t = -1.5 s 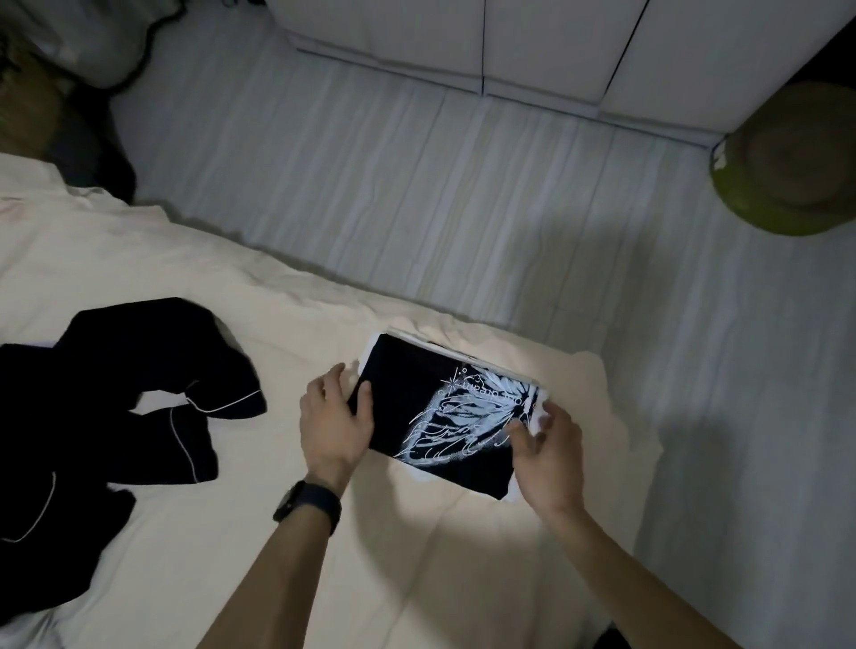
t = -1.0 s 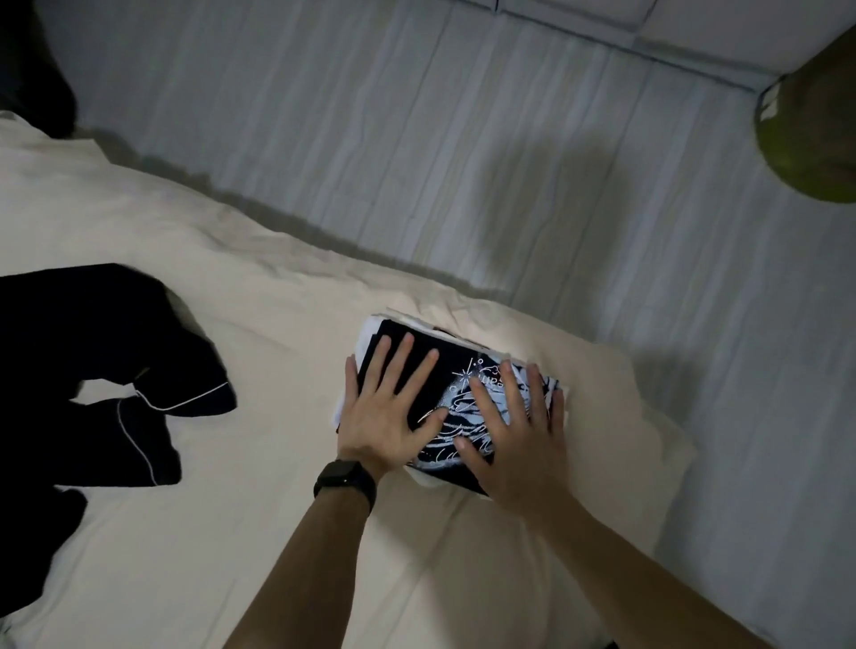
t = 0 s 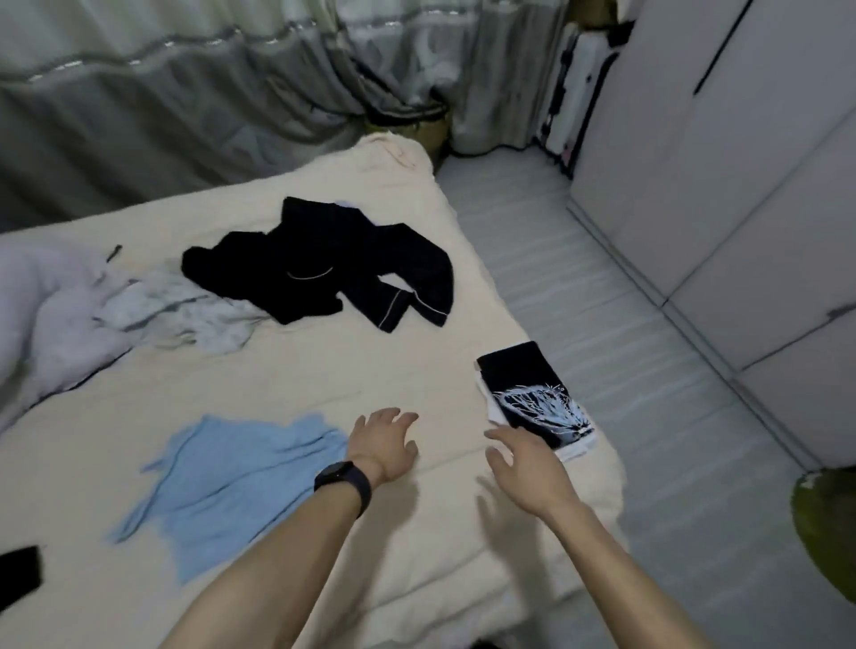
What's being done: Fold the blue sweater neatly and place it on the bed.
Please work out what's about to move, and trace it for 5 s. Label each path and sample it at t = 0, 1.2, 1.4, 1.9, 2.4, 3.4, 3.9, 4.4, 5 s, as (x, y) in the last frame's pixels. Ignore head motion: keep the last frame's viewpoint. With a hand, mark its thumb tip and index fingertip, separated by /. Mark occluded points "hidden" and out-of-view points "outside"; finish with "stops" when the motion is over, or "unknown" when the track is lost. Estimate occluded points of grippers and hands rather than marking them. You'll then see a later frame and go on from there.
light blue knit sweater: (234, 484) (234, 484) (234, 484) (261, 482) (157, 503) outside hidden hidden outside
left hand: (412, 439)/(414, 410) outside outside/(0, 587) (121, 592)/(87, 566) (52, 590)/(59, 579) unknown
right hand: (492, 449)/(486, 433) (49, 544)/(55, 511) (162, 512)/(177, 487) (263, 456)/(288, 429) (174, 464)/(168, 463) unknown

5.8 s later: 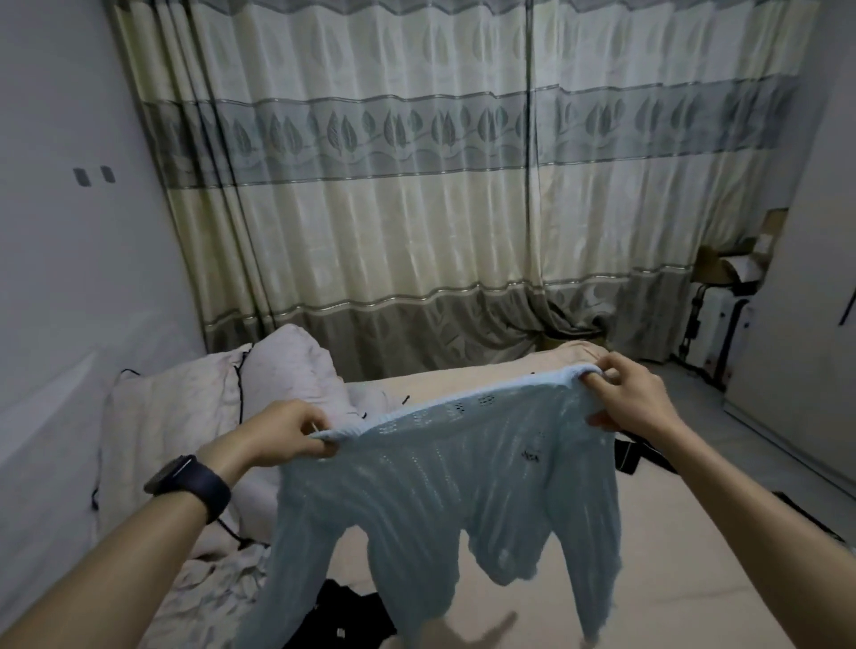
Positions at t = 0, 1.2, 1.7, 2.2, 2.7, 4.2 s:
light blue knit sweater: (448, 482) outside outside (492, 637) outside outside
left hand: (334, 449)/(327, 450) outside (351, 643)/outside (377, 528)/(368, 549) (413, 566)/(403, 552) outside
right hand: (581, 373)/(590, 384) (728, 594)/(759, 602) (685, 581)/(722, 581) (546, 502)/(569, 505) (522, 547)/(535, 531) outside

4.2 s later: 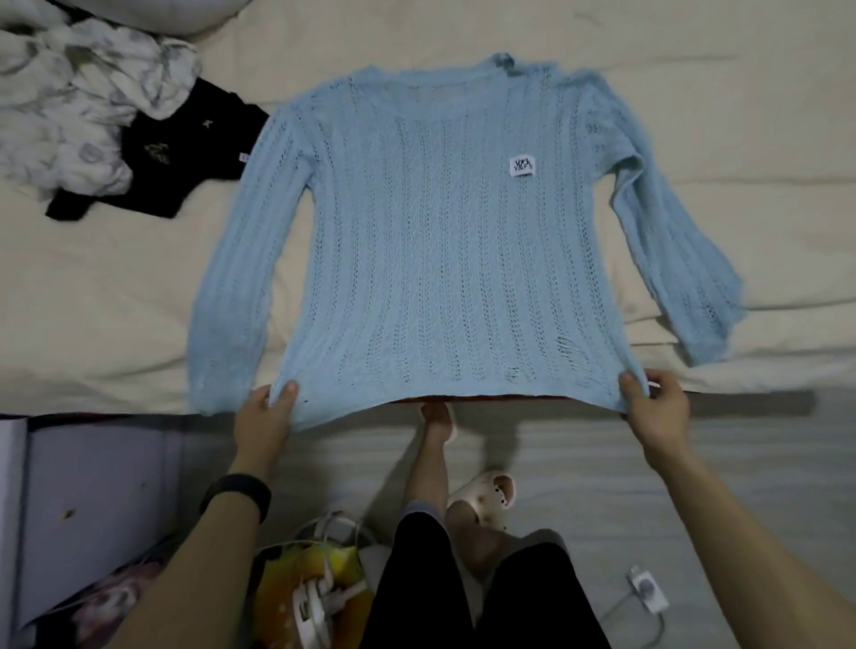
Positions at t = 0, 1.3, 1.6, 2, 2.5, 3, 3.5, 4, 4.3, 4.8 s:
light blue knit sweater: (455, 241) (449, 218) (463, 198) (522, 157) (578, 133) (650, 82) (724, 153) (713, 158) (685, 161) (568, 192)
left hand: (297, 380)/(297, 398) (473, 250)/(456, 243) (582, 159)/(577, 132) (649, 143)/(631, 112) (754, 146)/(734, 109) outside outside outside outside (721, 24)/(755, 6)
right hand: (626, 375)/(634, 380) (705, 242)/(732, 254) (744, 236)/(752, 258) outside outside outside outside outside outside (777, 99)/(775, 105)

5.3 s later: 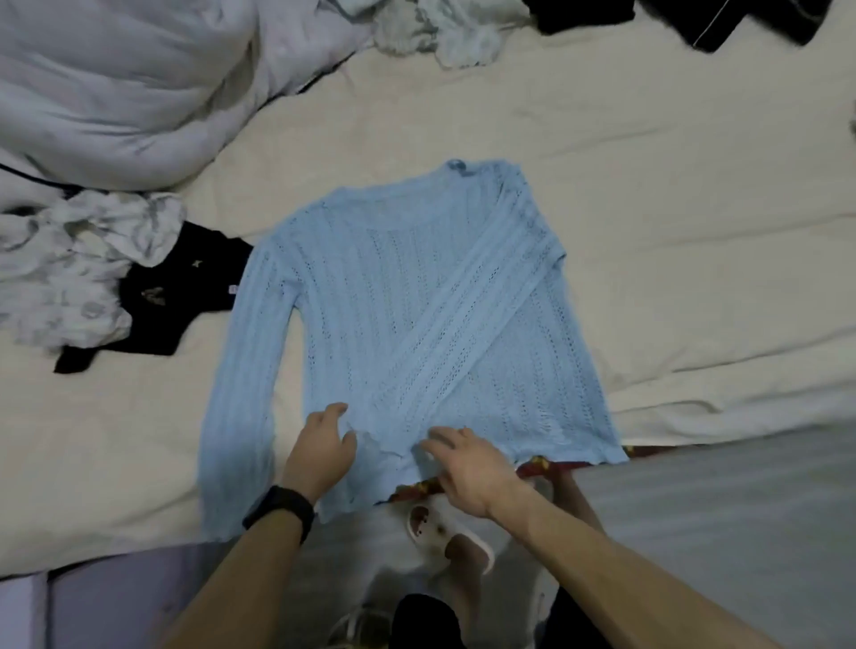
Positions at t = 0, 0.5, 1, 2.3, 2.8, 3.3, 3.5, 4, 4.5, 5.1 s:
light blue knit sweater: (428, 328) (431, 318) (429, 312) (446, 287) (438, 306) (415, 322) (411, 318) (411, 318) (344, 337) (286, 349)
left hand: (348, 433)/(344, 409) (355, 399)/(347, 407) (373, 354)/(347, 337) (493, 207)/(477, 211) (369, 400)/(358, 403) (324, 414)/(316, 408) (366, 409)/(351, 369) (233, 456)/(199, 443) (125, 493)/(134, 480) (40, 448)/(36, 458)
right hand: (446, 473)/(421, 441) (509, 414)/(505, 377) (518, 322)/(521, 324) (526, 251)/(529, 264) (403, 364)/(422, 373) (389, 415)/(400, 430) (384, 360)/(405, 336) (345, 396)/(371, 358) (209, 402)/(226, 406) (182, 384)/(197, 407)

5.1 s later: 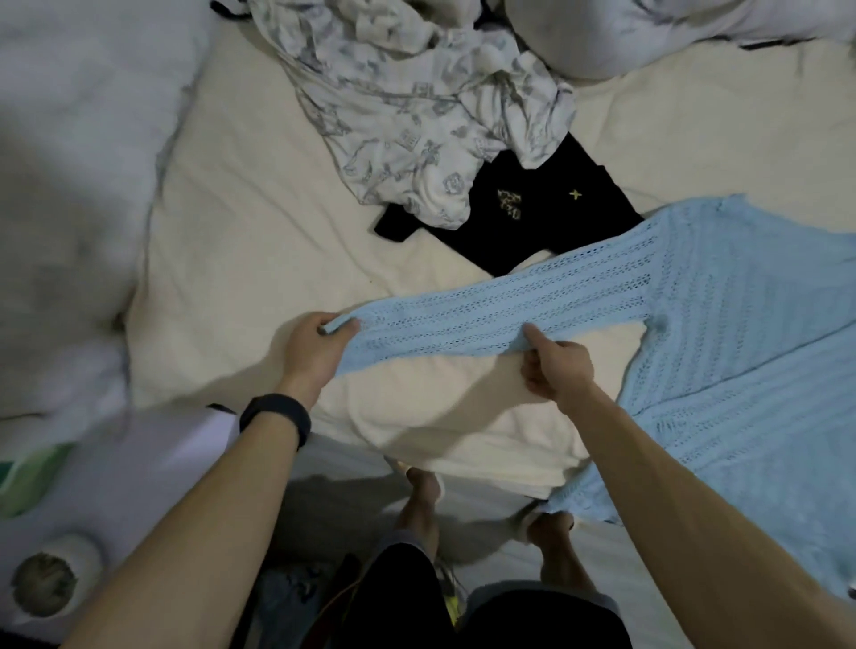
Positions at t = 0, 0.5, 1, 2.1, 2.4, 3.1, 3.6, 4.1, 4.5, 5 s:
light blue knit sweater: (762, 395) (751, 389) (824, 405) (744, 386) (742, 385) (744, 380) stops
left hand: (358, 316)/(353, 326) (378, 330)/(372, 332) outside (638, 319)/(629, 299) (658, 323)/(650, 309) (641, 306)/(631, 316) (710, 289)/(692, 272) (739, 370)/(746, 321) (711, 434)/(696, 388) (615, 518)/(593, 505)
right hand: (525, 328)/(529, 360) (470, 323)/(474, 309) outside outside outside (684, 214)/(701, 215) (785, 298)/(782, 291) (780, 434)/(815, 404) (848, 511)/outside (834, 572)/(831, 566)

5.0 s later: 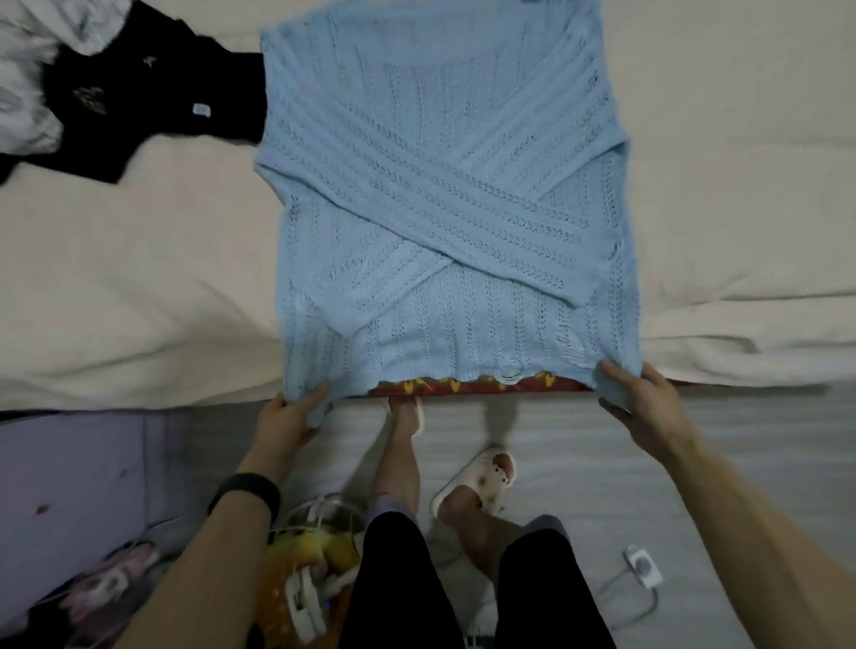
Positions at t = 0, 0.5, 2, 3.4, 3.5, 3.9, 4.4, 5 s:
light blue knit sweater: (452, 194) (453, 219) (439, 225) (448, 200) (449, 180) (448, 188) (440, 201) (440, 201)
left hand: (325, 385)/(320, 382) (246, 426)/(234, 423) (282, 127)/(271, 120) (221, 94)/(217, 106) (196, 68)/(196, 72) (255, 81)/(223, 68) (383, 242)/(373, 201) (407, 289)/(390, 232)
right hand: (600, 362)/(603, 358) (709, 406)/(727, 403) (577, 99)/(607, 96) (636, 87)/(637, 96) (660, 63)/(661, 61) (626, 52)/(647, 65) (493, 145)/(509, 103) (584, 246)/(613, 215)

